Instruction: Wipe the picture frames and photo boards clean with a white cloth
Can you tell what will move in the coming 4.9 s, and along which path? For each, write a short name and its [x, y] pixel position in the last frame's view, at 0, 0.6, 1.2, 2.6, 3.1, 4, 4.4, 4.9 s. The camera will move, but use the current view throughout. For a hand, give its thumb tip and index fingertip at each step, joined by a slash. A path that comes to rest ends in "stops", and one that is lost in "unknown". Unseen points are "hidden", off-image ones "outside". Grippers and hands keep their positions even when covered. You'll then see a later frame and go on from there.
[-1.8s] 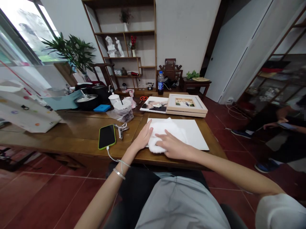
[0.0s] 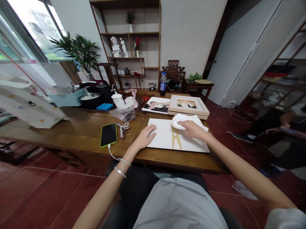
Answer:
white cloth: [188, 124] [198, 131] [194, 130] [180, 124] [178, 139] [174, 142] [173, 122] [166, 136]
left hand: [156, 133]/[158, 129] [156, 133]/[158, 129] [156, 133]/[158, 129] [156, 133]/[158, 129] [156, 133]/[158, 129] [155, 133]/[158, 129] [156, 133]/[158, 128] [152, 127]/[155, 122]
right hand: [188, 131]/[180, 128] [205, 139]/[195, 138] [199, 137]/[189, 137] [176, 133]/[170, 131] [178, 154]/[169, 152] [167, 160]/[163, 155] [162, 129]/[161, 125] [160, 152]/[156, 148]

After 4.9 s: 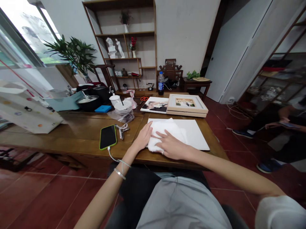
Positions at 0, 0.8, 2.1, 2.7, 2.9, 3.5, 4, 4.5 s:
white cloth: [165, 135] [162, 122] [198, 147] [188, 124] [191, 135] [190, 123] [194, 133] [191, 123]
left hand: [151, 128]/[153, 122] [155, 133]/[157, 129] stops
right hand: [160, 151]/[155, 147] [155, 123]/[155, 125] [190, 158]/[190, 160] [188, 135]/[178, 131] [194, 150]/[185, 149] [180, 132]/[178, 129] [187, 149]/[187, 145] [184, 133]/[182, 131]

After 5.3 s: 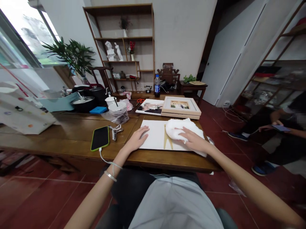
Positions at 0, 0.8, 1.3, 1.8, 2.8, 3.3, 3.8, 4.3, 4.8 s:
white cloth: [184, 132] [176, 139] [170, 124] [167, 139] [164, 141] [164, 122] [165, 141] [163, 123] [162, 139]
right hand: [181, 141]/[175, 138] [175, 153]/[166, 151] [160, 129]/[157, 128] [165, 151]/[158, 151] [160, 151]/[153, 149] [157, 130]/[153, 126] [168, 152]/[160, 155] [156, 129]/[152, 126] [164, 153]/[156, 155]

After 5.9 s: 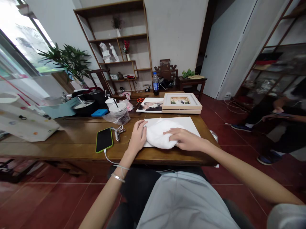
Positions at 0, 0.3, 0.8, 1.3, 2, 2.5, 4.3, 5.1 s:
white cloth: [165, 133] [186, 117] [191, 129] [171, 133] [204, 119] [202, 124] [188, 137] [188, 137]
dark wedding photo board with white back and stand: [171, 132] [171, 132] [171, 132] [166, 133] [181, 104] [162, 122] [136, 126] [140, 119]
white portrait photo board: [151, 105] [151, 105] [151, 105] [151, 105] hidden hidden hidden [148, 99]
left hand: [145, 129]/[148, 122] [151, 137]/[144, 127] [140, 126]/[142, 126] [134, 127]/[140, 123] [156, 132]/[149, 128] [152, 136]/[150, 131] [137, 130]/[134, 127] [142, 124]/[138, 124]
right hand: [179, 142]/[171, 147] [201, 130]/[194, 133] [201, 143]/[189, 141] [171, 149]/[167, 147] [189, 111]/[194, 106] [198, 116]/[199, 114] unknown

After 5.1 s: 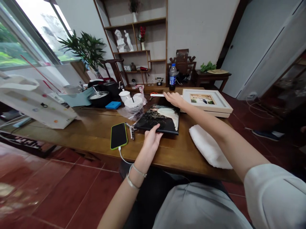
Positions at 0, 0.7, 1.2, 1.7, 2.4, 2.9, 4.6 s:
dark wedding photo board with white back and stand: [159, 119] [164, 108] [163, 108] [165, 107] [167, 110] stops
white portrait photo board: [164, 95] [164, 97] [164, 99] [166, 100] stops
light wooden frame with warm-toned wedding photo: [204, 99] [204, 99] [204, 99] [204, 99] [204, 99] [203, 100] [211, 90]
left hand: [160, 124]/[155, 123] [166, 111]/[162, 113] [166, 109]/[166, 105] [161, 105]/[165, 105] [162, 104]/[162, 106] [166, 106]/[163, 106] [189, 95]/[187, 96]
right hand: [169, 98]/[163, 94] [169, 99]/[163, 95] [166, 105]/[161, 101] [168, 109]/[161, 103] [223, 102]/[228, 98] [220, 105]/[224, 106] [228, 94]/[227, 97]

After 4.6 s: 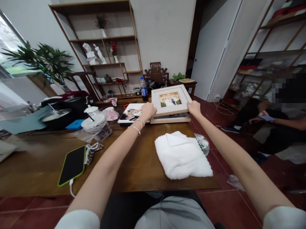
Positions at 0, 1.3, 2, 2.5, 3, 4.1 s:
white cloth: [181, 155] [127, 159] [125, 160] [121, 147] [117, 133] [146, 136]
light wooden frame with warm-toned wedding photo: [171, 101] [190, 150] [185, 152] [184, 150] hidden [173, 164]
left hand: [156, 106]/[154, 106] [109, 144]/[110, 140] [136, 164]/[142, 158] unknown
right hand: [188, 102]/[189, 104] [223, 162]/[225, 159] [214, 163]/[218, 160] [212, 164]/[214, 158] unknown

